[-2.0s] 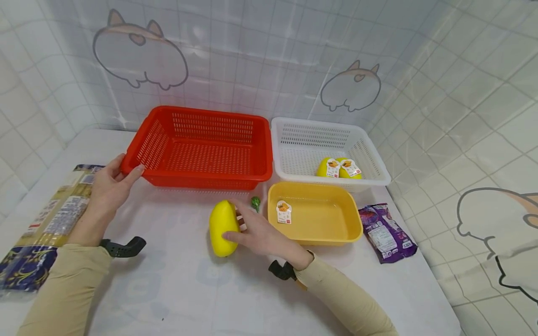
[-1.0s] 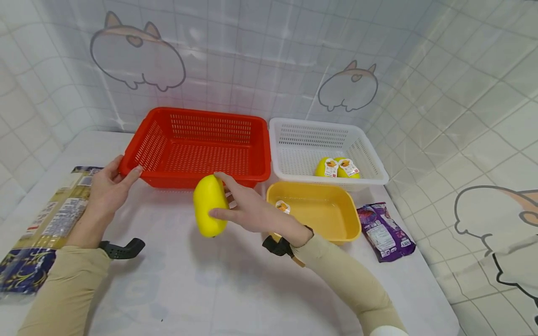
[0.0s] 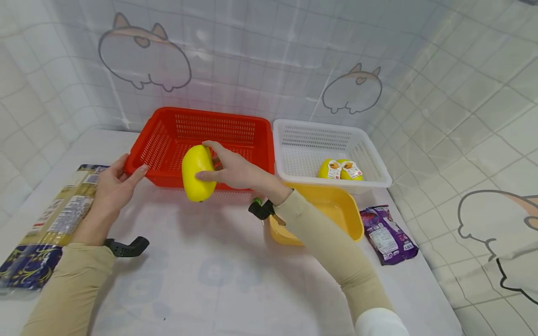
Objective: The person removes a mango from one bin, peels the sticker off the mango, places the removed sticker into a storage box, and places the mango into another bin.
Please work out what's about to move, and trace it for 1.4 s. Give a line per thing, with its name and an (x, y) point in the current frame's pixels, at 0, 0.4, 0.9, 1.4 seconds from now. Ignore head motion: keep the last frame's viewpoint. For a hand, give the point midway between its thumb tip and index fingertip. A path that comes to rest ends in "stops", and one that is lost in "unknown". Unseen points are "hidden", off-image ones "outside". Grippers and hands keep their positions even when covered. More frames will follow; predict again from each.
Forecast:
yellow mango: (198, 173) (194, 163) (189, 155) (191, 149)
right hand: (189, 160) (185, 150) (178, 142) (180, 137)

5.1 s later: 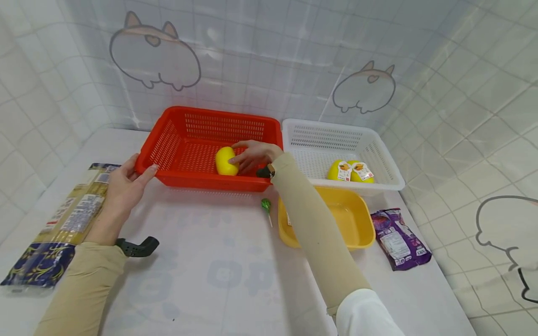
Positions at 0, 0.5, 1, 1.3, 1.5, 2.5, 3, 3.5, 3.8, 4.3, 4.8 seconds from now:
right hand: (221, 155) (223, 151) (227, 139) (229, 136) (231, 137) (255, 148) (284, 151) (304, 153) (311, 155) (322, 154) (329, 153)

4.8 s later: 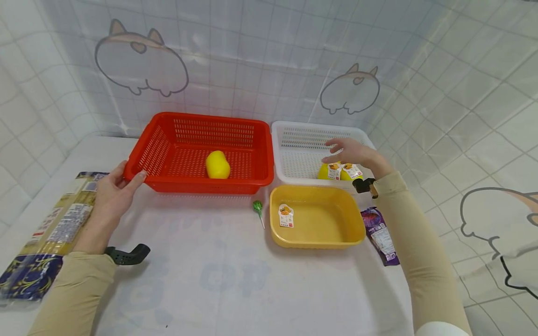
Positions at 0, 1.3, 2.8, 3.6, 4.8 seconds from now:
yellow mango: (330, 173) (330, 173) (318, 170) (318, 168) (320, 162)
white sticker with mango picture: (335, 172) (335, 172) (319, 166) (320, 164) (322, 158)
right hand: (318, 153) (323, 162) (310, 170) (310, 169) (312, 160)

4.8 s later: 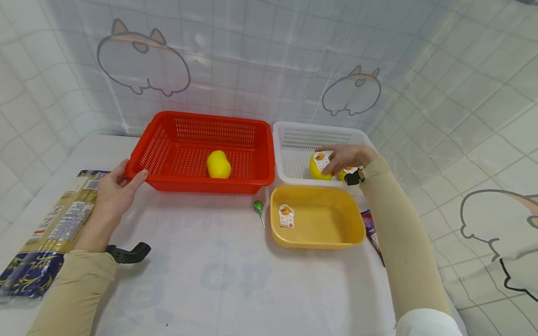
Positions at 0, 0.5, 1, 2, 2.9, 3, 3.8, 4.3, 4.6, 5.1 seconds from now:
yellow mango: (320, 165) (321, 163) (321, 162) (318, 163) (304, 179) (302, 180) (284, 198) (272, 206) (267, 210) (252, 223)
white sticker with mango picture: (323, 161) (323, 157) (324, 156) (323, 158) (309, 174) (308, 176) (290, 193) (277, 203) (272, 207) (257, 221)
right hand: (313, 162) (312, 158) (313, 157) (311, 158) (297, 174) (295, 176) (277, 194) (264, 202) (258, 206) (243, 219)

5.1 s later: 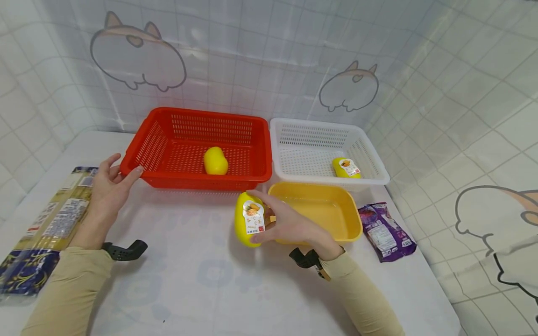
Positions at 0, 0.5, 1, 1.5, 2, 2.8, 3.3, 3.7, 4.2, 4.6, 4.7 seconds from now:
yellow mango: (249, 219) (237, 231) (232, 236) stops
white sticker with mango picture: (254, 217) (241, 230) (236, 235) (234, 235) (234, 232) (234, 229) stops
left hand: (119, 157) (120, 158) (119, 158) (140, 152) (208, 204) (221, 234) (226, 233) stops
right hand: (240, 216) (226, 230) (221, 235) (221, 234) (222, 232) (222, 230) (224, 231) (224, 229) (230, 223) (232, 218) (233, 218)

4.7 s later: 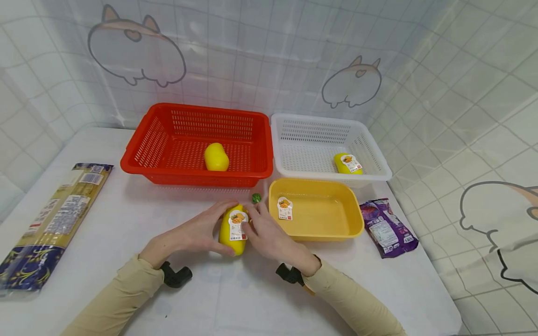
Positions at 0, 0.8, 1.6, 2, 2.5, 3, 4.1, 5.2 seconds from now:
white sticker with mango picture: (238, 225) (240, 226) (240, 225) (239, 224) (239, 223) (245, 217) (251, 206) (265, 205)
right hand: (233, 215) (234, 217) (233, 214) (233, 213) (235, 211) (242, 208) (248, 204) (261, 204)

